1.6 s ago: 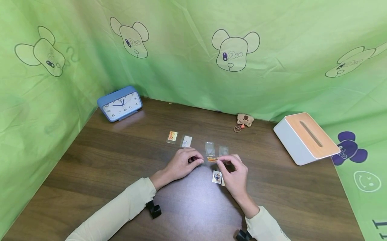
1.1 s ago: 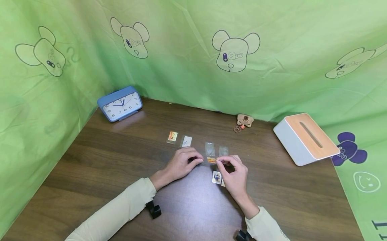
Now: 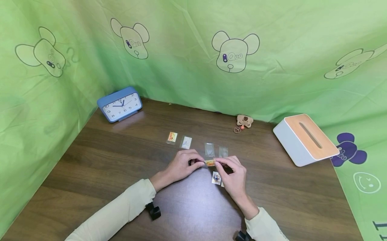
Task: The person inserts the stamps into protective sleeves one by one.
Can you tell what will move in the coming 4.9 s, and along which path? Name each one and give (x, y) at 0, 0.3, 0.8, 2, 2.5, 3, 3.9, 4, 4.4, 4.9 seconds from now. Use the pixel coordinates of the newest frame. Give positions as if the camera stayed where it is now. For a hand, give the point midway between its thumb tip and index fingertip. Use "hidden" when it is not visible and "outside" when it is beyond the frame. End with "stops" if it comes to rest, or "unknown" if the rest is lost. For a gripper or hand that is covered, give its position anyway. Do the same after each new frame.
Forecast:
orange and yellow stamp: (210, 163) (210, 163) (210, 164) (209, 167) (208, 169) (206, 168) stops
clear plastic sleeve: (207, 163) (208, 163) (207, 164) (207, 167) stops
right hand: (218, 163) (219, 162) (217, 162) (216, 164) (214, 165) (213, 168) stops

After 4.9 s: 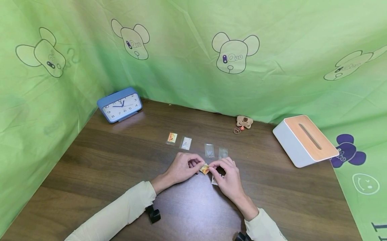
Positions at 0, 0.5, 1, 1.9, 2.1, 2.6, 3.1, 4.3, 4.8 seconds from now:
orange and yellow stamp: (204, 169) (206, 170) (206, 168) (201, 159) (199, 155) (198, 149) stops
clear plastic sleeve: (204, 169) (205, 171) (205, 168) (201, 159) (199, 155) (197, 149) stops
left hand: (207, 166) (208, 168) (208, 166) (200, 156) (197, 153) (195, 146) (196, 145) (204, 148) (211, 151)
right hand: (212, 169) (212, 171) (213, 167) (217, 164) (219, 165) (225, 168) (230, 172) (229, 183) (226, 179)

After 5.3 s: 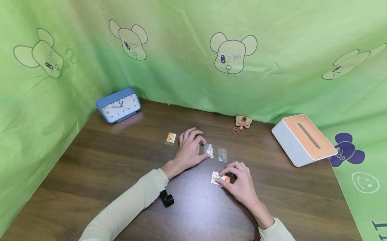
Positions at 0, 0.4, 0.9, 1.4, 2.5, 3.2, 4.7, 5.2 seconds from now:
white stamp with dark picture: (216, 177) (216, 176) (216, 177) (222, 170) (224, 166) (218, 164) (217, 166) (215, 167)
clear plastic sleeve: (209, 151) (208, 152) (208, 151) (206, 159) (205, 161) (207, 165) stops
left hand: (210, 152) (211, 152) (213, 152) (207, 160) (206, 162) (207, 165) stops
right hand: (221, 180) (220, 178) (220, 177) (225, 170) (231, 170) (227, 168) (224, 170) (223, 171)

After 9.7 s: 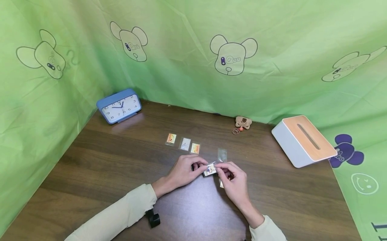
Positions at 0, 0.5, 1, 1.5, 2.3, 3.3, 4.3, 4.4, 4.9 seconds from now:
white stamp with dark picture: (210, 169) (208, 167) (208, 162) (209, 155) stops
clear plastic sleeve: (209, 169) (208, 167) (208, 162) (210, 154) stops
clear plastic sleeve: (222, 155) (222, 155) (222, 155) (222, 155) (222, 155) (222, 155) (224, 156) (222, 157) (211, 159)
left hand: (211, 168) (208, 168) (206, 163) (208, 156) (211, 151) (226, 154) (228, 157) (227, 158) (213, 160)
right hand: (219, 169) (221, 170) (229, 176) (228, 181) (230, 180) (231, 180) (231, 179) (231, 178) (230, 176)

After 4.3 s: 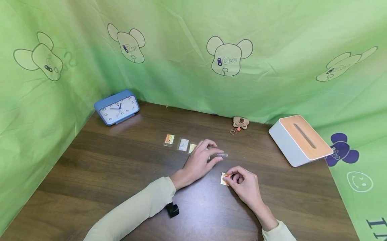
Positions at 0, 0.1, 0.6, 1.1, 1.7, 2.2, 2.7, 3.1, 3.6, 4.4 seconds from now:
orange and yellow stamp: (225, 179) (225, 179) (225, 179) (225, 179) (221, 171) (218, 165) (217, 166) (215, 167) (214, 168) (211, 167)
clear plastic sleeve: (222, 155) (220, 157) (209, 159) (206, 161) (209, 165) stops
left hand: (226, 156) (225, 158) (211, 160) (206, 163) (208, 167) (210, 169) (210, 170) (210, 170) (210, 171) (210, 168)
right hand: (229, 178) (229, 178) (228, 176) (228, 177) (228, 174) (226, 168) (225, 168) (222, 169) (221, 169) (219, 167)

